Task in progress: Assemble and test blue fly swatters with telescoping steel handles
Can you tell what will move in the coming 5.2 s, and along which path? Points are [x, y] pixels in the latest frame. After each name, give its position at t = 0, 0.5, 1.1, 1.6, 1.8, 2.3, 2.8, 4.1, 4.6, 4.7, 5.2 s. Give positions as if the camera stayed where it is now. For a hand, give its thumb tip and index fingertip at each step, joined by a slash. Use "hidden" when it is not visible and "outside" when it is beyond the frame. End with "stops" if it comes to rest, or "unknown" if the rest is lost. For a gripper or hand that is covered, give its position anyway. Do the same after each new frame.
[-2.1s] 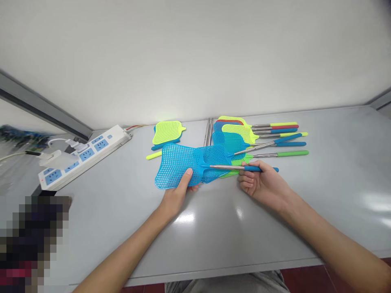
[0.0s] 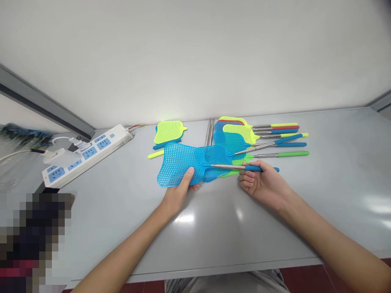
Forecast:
blue mesh swatter head: [181, 166] [181, 166] [177, 166] [179, 167] [182, 171] [191, 177] stops
telescoping steel handle with blue grip: [245, 168] [245, 168] [245, 169] [246, 169] [251, 171] [257, 175] [259, 175] [261, 179] stops
left hand: [193, 169]/[197, 182] [193, 169]/[196, 181] [191, 169]/[198, 184] [193, 171]/[201, 187] [197, 175]/[204, 195] [205, 182]/[211, 206] [204, 179]/[209, 202] [201, 177]/[204, 200] [201, 177]/[202, 201] [200, 177]/[202, 200] [201, 179]/[204, 204]
right hand: [248, 164]/[248, 164] [248, 164]/[249, 164] [249, 166]/[243, 166] [249, 165]/[242, 166] [246, 165]/[237, 168] [236, 166]/[224, 173] [236, 164]/[226, 172] [237, 164]/[225, 173] [233, 169]/[221, 176] [232, 168]/[224, 180] [230, 170]/[226, 183]

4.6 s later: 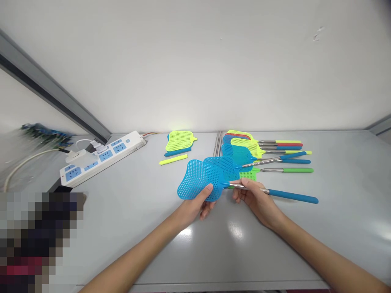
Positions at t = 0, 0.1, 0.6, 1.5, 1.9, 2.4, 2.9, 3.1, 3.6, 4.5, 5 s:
blue mesh swatter head: [201, 181] [200, 181] [201, 183] [202, 181] [201, 180] [200, 179] [221, 163] [219, 164] [208, 175] [196, 211] [193, 215]
telescoping steel handle with blue grip: [271, 192] [271, 191] [272, 191] [278, 196] [278, 195] [279, 192] [291, 183] [290, 185] [279, 192] [271, 204] [271, 206]
left hand: [212, 185]/[211, 209] [211, 185]/[211, 208] [213, 187]/[214, 212] [211, 187]/[212, 208] [211, 186]/[211, 204] [210, 185]/[210, 204] [224, 199]/[226, 228] [222, 202]/[222, 224] [220, 210]/[230, 204] [228, 213]/[225, 216] [224, 213]/[220, 219]
right hand: [243, 179]/[231, 186] [242, 179]/[233, 189] [240, 180]/[235, 193] [243, 181]/[249, 198] [244, 182]/[254, 197] [246, 180]/[255, 196] [261, 168]/[265, 182] [258, 169]/[263, 184] [242, 177]/[245, 193] [227, 201]/[237, 223] [227, 204]/[237, 223]

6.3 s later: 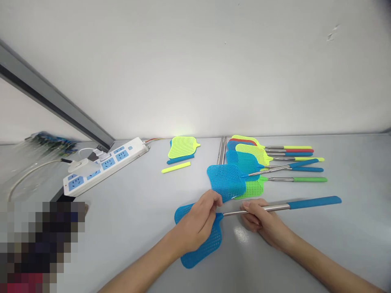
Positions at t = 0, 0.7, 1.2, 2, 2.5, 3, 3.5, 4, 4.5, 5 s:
blue mesh swatter head: [198, 232] [188, 220] [191, 223] [198, 236] [204, 237] [208, 233] [213, 246] [214, 251] [219, 253] [217, 255]
telescoping steel handle with blue grip: [281, 207] [281, 223] [272, 215] [282, 204] [281, 198] [284, 202] [283, 197] [284, 200] [280, 204] [283, 210]
left hand: [214, 207]/[222, 211] [213, 204]/[224, 212] [208, 199]/[219, 207] [204, 240]/[197, 212] [210, 221]/[212, 213] [214, 217]/[214, 214] [221, 216]/[212, 225] [223, 217]/[216, 227] [227, 219]/[219, 229] [228, 220]/[218, 230]
right hand: [243, 203]/[261, 223] [232, 214]/[237, 238] [235, 206]/[243, 231] [241, 198]/[248, 221] [248, 198]/[266, 219] [249, 196]/[265, 217] [246, 205]/[266, 221] [245, 202]/[262, 226] [250, 201]/[268, 224] [247, 205]/[264, 229]

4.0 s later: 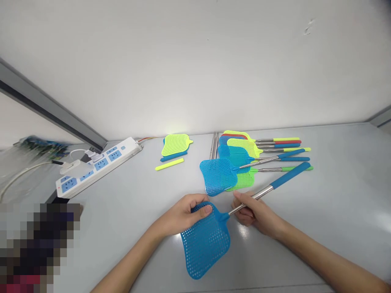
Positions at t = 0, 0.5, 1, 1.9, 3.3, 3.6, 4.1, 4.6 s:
blue mesh swatter head: [205, 238] [211, 241] [208, 243] [192, 228] [187, 222] [170, 213] [168, 209] [165, 213]
telescoping steel handle with blue grip: [269, 188] [267, 192] [269, 197] [261, 201] [269, 203] [263, 197] [260, 190] [261, 199]
left hand: [213, 208]/[208, 217] [218, 209]/[211, 220] [219, 210]/[210, 220] [221, 216]/[217, 227] [221, 215]/[222, 221] [208, 206]/[208, 215] [209, 203]/[209, 206] [220, 210]/[222, 207]
right hand: [234, 193]/[251, 213] [239, 191]/[256, 211] [237, 195]/[252, 216] [230, 198]/[245, 224] [223, 204]/[232, 221] [233, 195]/[247, 206] [235, 188]/[250, 202] [230, 194]/[241, 213]

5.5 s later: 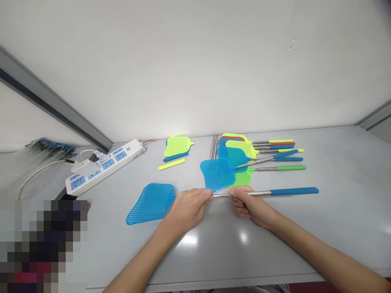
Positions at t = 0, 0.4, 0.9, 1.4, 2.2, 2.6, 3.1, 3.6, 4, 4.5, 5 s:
blue mesh swatter head: [153, 203] [159, 202] [157, 200] [155, 198] [155, 195] [155, 196] [158, 184] [141, 199] [145, 189] [132, 185] [133, 190]
telescoping steel handle with blue grip: [249, 194] [250, 190] [248, 188] [248, 189] [246, 189] [248, 189] [244, 183] [231, 179] stops
left hand: [210, 198]/[211, 204] [214, 197]/[213, 201] [211, 195]/[210, 199] [207, 195]/[215, 190] [205, 195]/[216, 186] [217, 197]/[219, 187] [222, 185]/[224, 184] [219, 182]/[214, 184] [221, 183]/[212, 188] [218, 183]/[202, 190] [219, 183]/[206, 189]
right hand: [230, 189]/[243, 201] [231, 185]/[242, 199] [237, 178]/[232, 201] [235, 183]/[231, 200] [234, 183]/[231, 199] [235, 183]/[230, 198] [232, 178]/[229, 192] [219, 174]/[227, 189] [220, 176]/[230, 189] [224, 177]/[236, 191] [228, 174]/[236, 190]

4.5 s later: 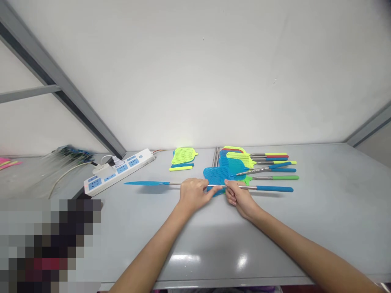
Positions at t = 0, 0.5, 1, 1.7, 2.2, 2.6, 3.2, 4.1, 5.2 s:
blue mesh swatter head: [147, 184] [147, 188] [146, 187] [147, 186] [144, 179] [145, 172] [136, 167] [143, 178] [137, 178]
telescoping steel handle with blue grip: [231, 186] [232, 185] [231, 185] [232, 188] [227, 189] [230, 188] [228, 181] [233, 180] [238, 179]
left hand: [219, 187]/[205, 194] [220, 187]/[208, 192] [218, 186]/[213, 188] [220, 190]/[217, 189] [223, 189]/[208, 195] [221, 186]/[204, 193] [211, 180]/[194, 186] [213, 180]/[206, 185] [218, 182]/[213, 184]
right hand: [225, 181]/[235, 194] [228, 178]/[236, 193] [227, 178]/[232, 193] [224, 180]/[227, 196] [222, 182]/[228, 198] [225, 181]/[231, 199] [230, 177]/[237, 194] [235, 174]/[240, 188] [247, 171]/[253, 184]

